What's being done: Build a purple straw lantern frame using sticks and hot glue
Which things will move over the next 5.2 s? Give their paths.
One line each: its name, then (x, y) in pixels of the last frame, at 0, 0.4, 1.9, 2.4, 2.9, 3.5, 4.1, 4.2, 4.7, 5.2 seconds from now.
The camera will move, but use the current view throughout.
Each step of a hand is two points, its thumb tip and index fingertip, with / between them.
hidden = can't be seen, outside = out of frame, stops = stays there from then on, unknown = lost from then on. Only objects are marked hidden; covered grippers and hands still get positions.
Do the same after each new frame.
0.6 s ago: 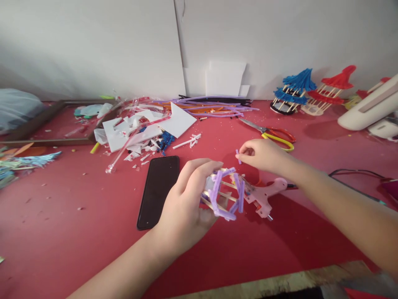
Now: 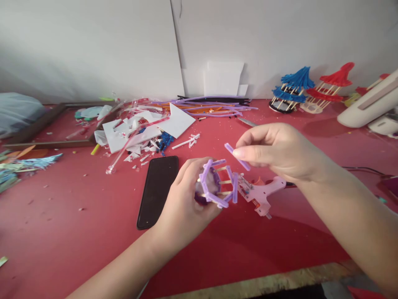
purple lantern frame with wooden sticks: (217, 184) (219, 185) (227, 199) (226, 199) (208, 177) (200, 170) (219, 183) (222, 187) (221, 184) (218, 182)
short purple straw piece: (238, 157) (229, 167) (240, 180) (240, 181) (217, 159) hidden hidden hidden hidden hidden
pink hot glue gun: (260, 194) (260, 194) (260, 194) (260, 194) (258, 196) (325, 142) (320, 147) stops
left hand: (220, 193)/(218, 166) (227, 198)/(222, 168) (238, 225)/(235, 183) (236, 225)/(233, 180) (228, 196)/(216, 171) (224, 183)/(208, 165) (222, 194)/(216, 162) (221, 195)/(216, 163) (221, 195)/(218, 163) (224, 198)/(216, 163)
right hand: (232, 153)/(239, 156) (228, 166)/(237, 161) (255, 205)/(220, 170) unknown

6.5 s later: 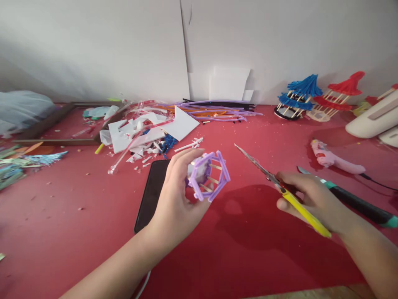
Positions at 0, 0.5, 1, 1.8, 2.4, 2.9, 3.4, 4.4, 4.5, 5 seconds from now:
purple lantern frame with wooden sticks: (208, 175) (212, 181) (211, 180) (216, 182) (220, 192) (212, 175) (219, 181) (214, 182) (218, 185) (221, 194)
scissors with red and yellow handles: (281, 187) (277, 194) (278, 197) (274, 193) (273, 197) (277, 188) (276, 188) (282, 187) (282, 185) (273, 195)
left hand: (209, 185)/(205, 155) (205, 188)/(211, 158) (207, 188)/(209, 157) (220, 199)/(220, 170) (241, 234)/(235, 188) (222, 190)/(211, 164) (208, 193)/(215, 163) (216, 197)/(214, 167) (221, 203)/(225, 176) (228, 213)/(233, 185)
right hand: (269, 201)/(284, 196) (266, 208)/(282, 203) (265, 209)/(292, 208) (264, 205)/(271, 189) (262, 201)/(285, 203) (268, 197)/(274, 190) (270, 194)/(287, 191) (271, 196)/(284, 191) (271, 194)/(280, 185) (264, 201)/(270, 188)

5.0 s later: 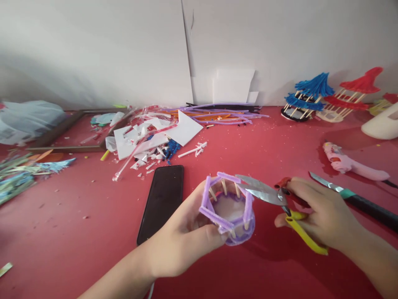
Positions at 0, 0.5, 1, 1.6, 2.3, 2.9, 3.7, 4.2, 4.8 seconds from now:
purple lantern frame with wooden sticks: (228, 208) (223, 211) (220, 204) (221, 204) (209, 193) (221, 198) (222, 202) (222, 202) (225, 204)
scissors with red and yellow handles: (285, 205) (279, 208) (277, 209) (278, 210) (283, 194) (267, 177) (241, 157) stops
left hand: (237, 231)/(241, 198) (256, 263)/(235, 199) (249, 234)/(232, 196) (250, 236)/(232, 202) (235, 210)/(218, 182) (219, 209)/(218, 181) (222, 209)/(221, 184) (224, 212)/(223, 184) (225, 213)/(224, 184)
right hand: (274, 211)/(280, 196) (267, 212)/(285, 206) (266, 211)/(278, 203) (267, 211)/(280, 208) (272, 204)/(279, 187) (284, 186)/(278, 180) (243, 184)/(239, 194) (241, 183)/(237, 187) (240, 183)/(238, 188)

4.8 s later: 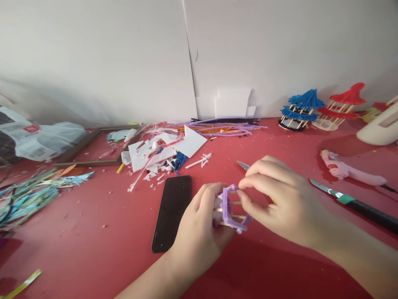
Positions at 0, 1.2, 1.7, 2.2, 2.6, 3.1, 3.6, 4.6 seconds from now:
purple lantern frame with wooden sticks: (232, 208) (242, 222) (225, 198) (214, 196) (218, 201) (218, 197) (220, 197) (234, 209)
scissors with red and yellow handles: (243, 165) (243, 165) (243, 165) (271, 183) (281, 184) (279, 198) stops
left hand: (233, 219)/(230, 191) (251, 241)/(242, 216) (239, 215)/(227, 183) (238, 212)/(220, 181) (222, 202)/(217, 179) (214, 200)/(215, 176) (213, 200)/(216, 174) (251, 240)/(245, 194)
right hand: (244, 189)/(242, 194) (254, 200)/(247, 204) unknown

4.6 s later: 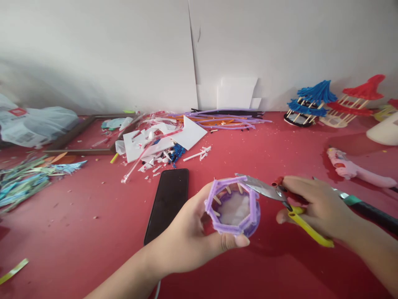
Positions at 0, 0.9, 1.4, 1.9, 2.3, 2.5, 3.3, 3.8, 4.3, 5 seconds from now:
purple lantern frame with wooden sticks: (233, 208) (219, 185) (210, 186) (214, 190) (215, 190) (216, 191) (214, 189) (217, 192) (218, 187) (219, 196)
scissors with red and yellow handles: (285, 200) (289, 194) (290, 191) (284, 194) (284, 196) (285, 198) (279, 207) (281, 209) (284, 186) (290, 179)
left hand: (250, 242)/(246, 192) (221, 199)/(217, 170) (198, 198)/(216, 170) (199, 201)/(221, 172) (205, 199)/(221, 172) (205, 201)/(220, 172) (196, 196)/(214, 170) (206, 196)/(216, 172) (212, 197)/(214, 173) (220, 204)/(217, 176)

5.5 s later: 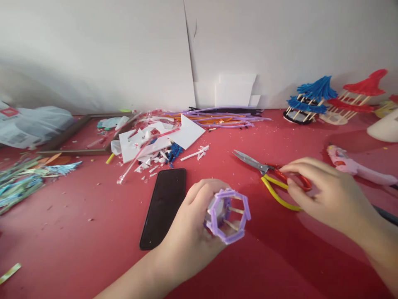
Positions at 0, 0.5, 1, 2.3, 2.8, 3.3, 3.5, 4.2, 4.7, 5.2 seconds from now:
purple lantern frame with wooden sticks: (227, 216) (242, 245) (242, 248) (245, 251) (244, 248) (232, 221) (236, 230) (235, 233) stops
left hand: (234, 221)/(234, 199) (234, 234)/(252, 218) (241, 230)/(251, 218) (242, 231)/(250, 219) (241, 233)/(250, 222) (254, 248)/(239, 200) (254, 257)/(248, 215) (252, 255)/(244, 219) stops
right hand: (290, 182)/(283, 177) (260, 230)/(263, 221) (261, 235)/(264, 230) (259, 239)/(263, 232) (251, 241)/(259, 230) (271, 206)/(263, 198) (264, 223)/(253, 218) (271, 233)/(258, 225) (259, 236)/(247, 219) (270, 236)/(260, 210)

